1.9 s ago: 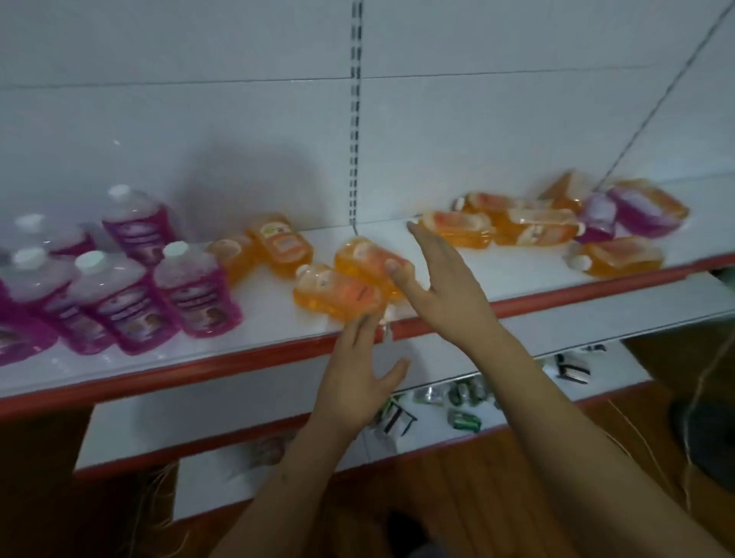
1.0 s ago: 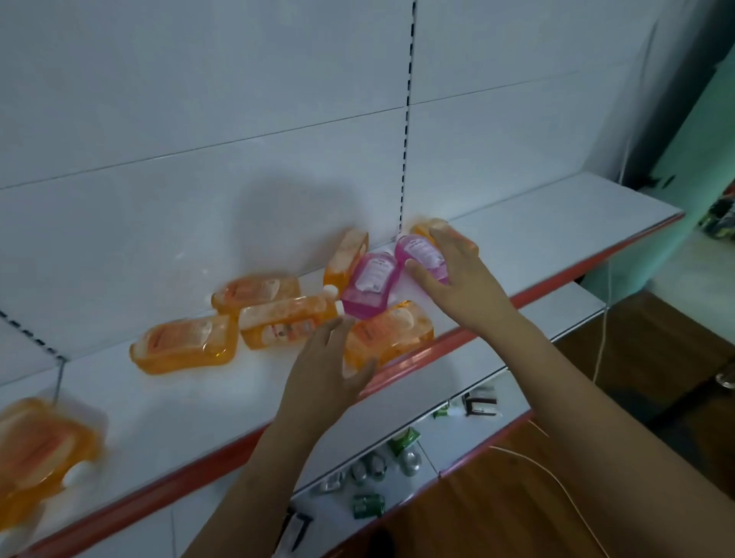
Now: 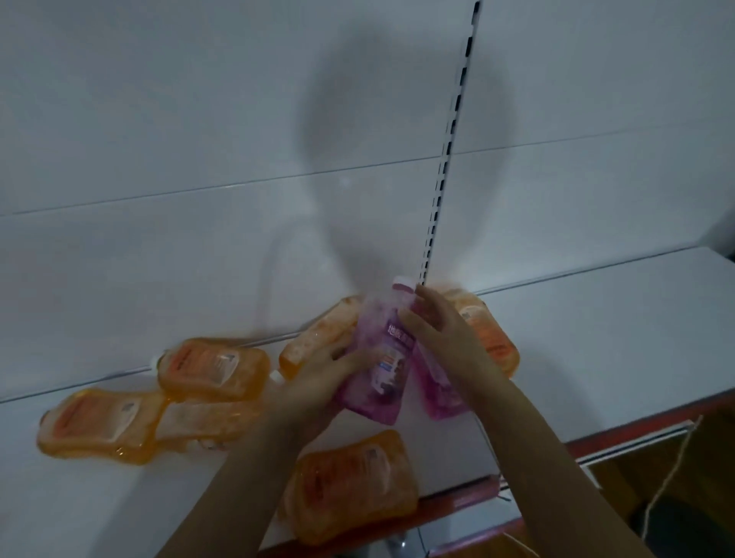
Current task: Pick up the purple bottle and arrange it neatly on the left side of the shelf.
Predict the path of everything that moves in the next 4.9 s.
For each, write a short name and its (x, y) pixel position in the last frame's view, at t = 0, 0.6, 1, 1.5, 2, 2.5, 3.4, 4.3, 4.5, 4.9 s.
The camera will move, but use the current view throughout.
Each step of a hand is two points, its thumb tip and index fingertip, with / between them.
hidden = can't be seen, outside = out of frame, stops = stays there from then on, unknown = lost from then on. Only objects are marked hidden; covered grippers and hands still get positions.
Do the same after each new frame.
purple cleaner bottle: (381, 354) (326, 347) (92, 450) outside outside outside outside stops
purple cleaner bottle: (439, 380) (439, 380) (439, 380) (439, 380) (439, 380) (439, 380) (439, 380) (439, 380) (427, 360) (435, 352)
left hand: (387, 357)/(388, 336) (329, 387)/(319, 364) (92, 523)/(95, 481) outside outside outside outside (415, 482)/(401, 422) (417, 436)/(406, 395) (413, 382)/(407, 367)
right hand: (395, 312)/(402, 291) (316, 305)/(308, 280) (33, 448)/(53, 385) outside outside outside outside (437, 369)/(466, 327) (408, 359)/(442, 321) (404, 339)/(424, 311)

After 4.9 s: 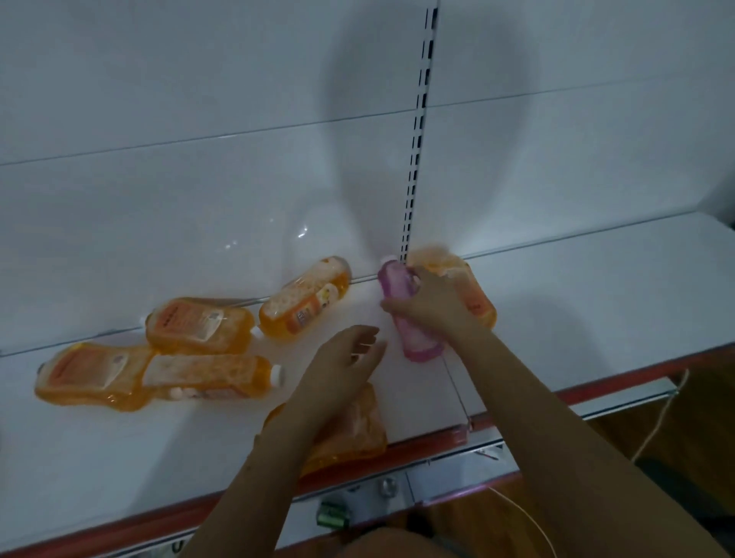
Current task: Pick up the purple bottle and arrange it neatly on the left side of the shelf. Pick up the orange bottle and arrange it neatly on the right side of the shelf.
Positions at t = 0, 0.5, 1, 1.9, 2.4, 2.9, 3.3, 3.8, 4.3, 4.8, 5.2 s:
purple cleaner bottle: (410, 311) (402, 265) (198, 336) outside outside outside outside stops
orange cleaner bottle: outside outside outside outside outside outside outside outside outside outside (2, 438)
left hand: (384, 338)/(383, 325) (399, 295)/(396, 289) (212, 386)/(190, 367) outside outside outside outside outside outside outside (39, 485)/(34, 423)
right hand: (380, 298)/(403, 273) (409, 236)/(396, 234) (186, 322)/(178, 289) outside outside outside outside outside outside outside outside

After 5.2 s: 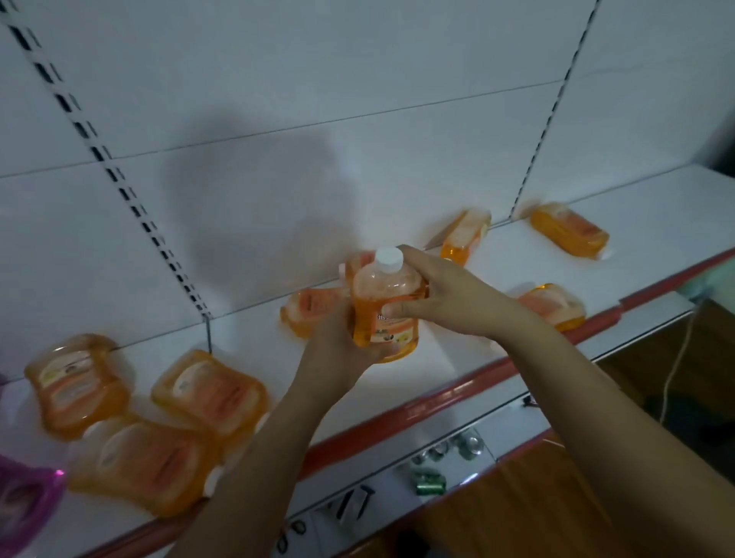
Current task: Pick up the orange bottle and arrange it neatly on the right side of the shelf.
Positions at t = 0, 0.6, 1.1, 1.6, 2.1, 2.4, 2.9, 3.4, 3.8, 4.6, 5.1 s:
orange cleaner bottle: (386, 305) (441, 300) (426, 311) stops
orange cleaner bottle: (144, 464) (144, 464) (144, 464) (153, 467) (150, 460) (106, 442) (106, 409) (232, 293) (226, 297) (224, 285) (224, 285)
orange cleaner bottle: (77, 385) (77, 385) (77, 385) (77, 385) (77, 385) (77, 385) (77, 385) (77, 385) (77, 385) (63, 390) (76, 395)
left hand: (402, 345)/(385, 303) (438, 336)/(426, 315) (257, 385)/(243, 359) (212, 498)/(160, 450) (214, 478)/(200, 444) (97, 457)/(94, 419) (131, 432)/(102, 406) (252, 314)/(229, 297) (236, 311)/(218, 300) (109, 429)/(56, 405) (85, 438)/(100, 434)
right hand: (377, 306)/(376, 261) (434, 316)/(424, 261) (256, 286)/(248, 236) (85, 475)/(70, 436) (90, 454)/(74, 438) (164, 422)/(74, 433) (104, 419)/(83, 369) (235, 289)/(217, 257) (234, 285)/(216, 259) (51, 386)/(38, 344) (114, 384)/(40, 402)

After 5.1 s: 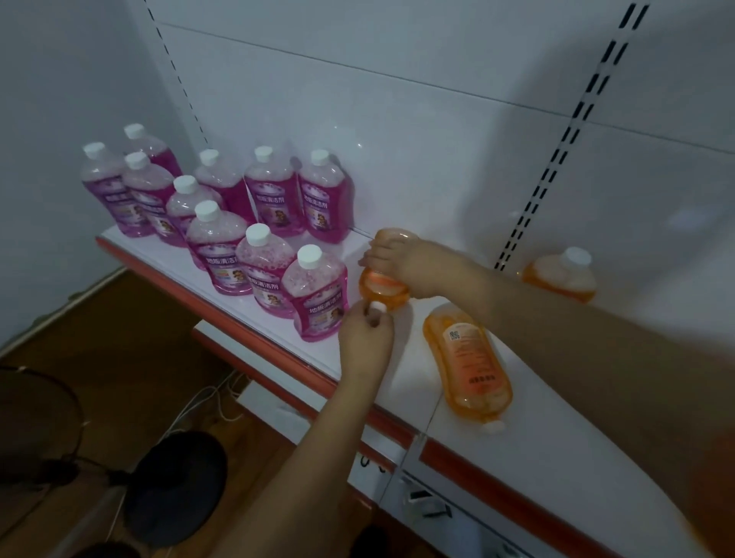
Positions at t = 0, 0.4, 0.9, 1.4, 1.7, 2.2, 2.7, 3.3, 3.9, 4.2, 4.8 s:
orange cleaner bottle: (386, 276) (404, 252) (556, 337) (637, 429) stops
orange cleaner bottle: (469, 365) (469, 365) (469, 365) (469, 365) (469, 365) (468, 368) (509, 361) (563, 369) (571, 371) stops
left hand: (378, 312)/(385, 316) (415, 310)/(375, 274) (570, 394)/(560, 354) (634, 466)/(640, 412) (517, 367)/(542, 345) (438, 358)/(478, 312) (496, 381)/(508, 343) (548, 401)/(553, 361) (538, 389)/(518, 332) (472, 408)/(433, 347) (250, 367)/(238, 322)
right hand: (404, 285)/(366, 262) (381, 276)/(407, 212) (594, 351)/(590, 280) (675, 447)/(683, 406) (704, 364)/(712, 325) (449, 418)/(489, 345) (510, 386)/(534, 334) (590, 373)/(596, 339) (596, 286)/(612, 223) (487, 317)/(491, 237) (247, 284)/(278, 216)

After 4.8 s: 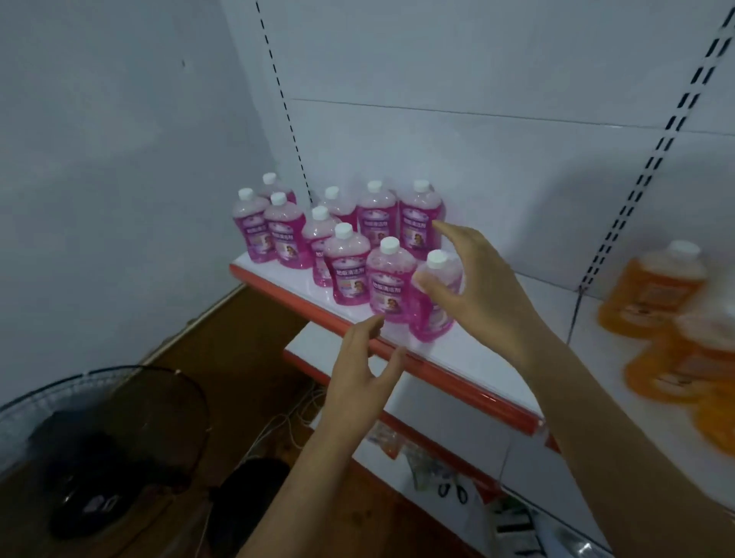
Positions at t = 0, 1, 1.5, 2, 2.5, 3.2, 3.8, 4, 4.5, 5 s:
purple cleaner bottle: (434, 297) (545, 266) (561, 254) (572, 241) stops
purple cleaner bottle: (390, 280) (390, 280) (390, 280) (390, 280) (388, 276) (463, 272) (508, 219) (513, 229) (502, 224) (502, 224)
left hand: (406, 344)/(388, 311) (524, 284)/(524, 266) (536, 269)/(540, 256) (457, 283)/(473, 279) (384, 311)/(373, 282) (460, 313)/(458, 278) (501, 262)/(500, 234) (507, 268)/(504, 252) (495, 262)/(483, 239) (359, 280)/(361, 275)
right hand: (416, 270)/(434, 219) (537, 255)/(552, 236) (573, 247)/(586, 220) (482, 208)/(483, 198) (375, 262)/(383, 246) (471, 254)/(476, 236) (536, 222)/(528, 210) (537, 221)/(537, 202) (518, 226)/(528, 196) (367, 201)/(373, 179)

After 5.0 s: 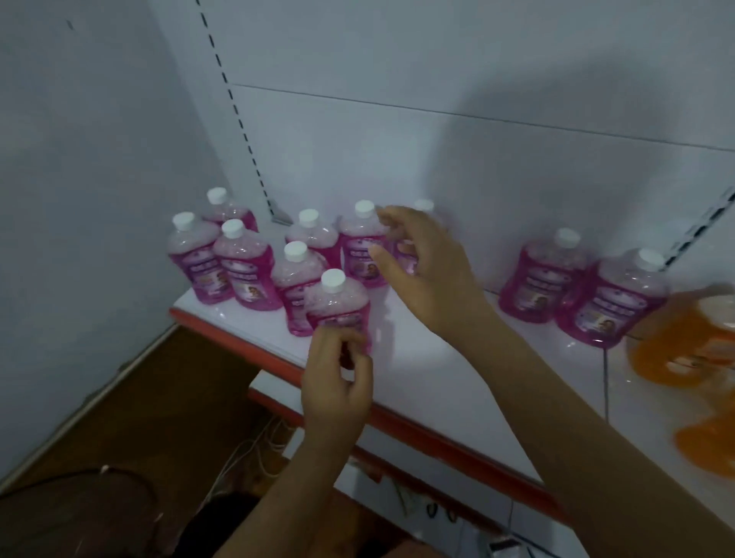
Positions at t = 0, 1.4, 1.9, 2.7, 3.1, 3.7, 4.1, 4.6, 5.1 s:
purple cleaner bottle: (418, 236) (418, 236) (418, 236) (424, 245) (440, 246) stops
purple cleaner bottle: (338, 313) (494, 251) stops
purple cleaner bottle: (365, 244) (365, 244) (365, 244) (365, 244) (365, 244) (365, 244) (372, 257) (495, 316) (609, 327)
left hand: (361, 347)/(364, 342) (485, 278)/(463, 274) (479, 280)/(467, 271) (423, 284)/(413, 257) (429, 289)/(437, 270) (377, 302)/(364, 276) (372, 315)/(354, 292) (497, 345)/(488, 309) (602, 348)/(587, 326)
right hand: (373, 248)/(379, 213) (488, 229)/(505, 222) (492, 221)/(499, 208) (437, 218)/(437, 215) (451, 221)/(445, 216) (381, 209)/(385, 176) (379, 236)/(375, 226) (514, 280)/(505, 262) (647, 305)/(634, 279)

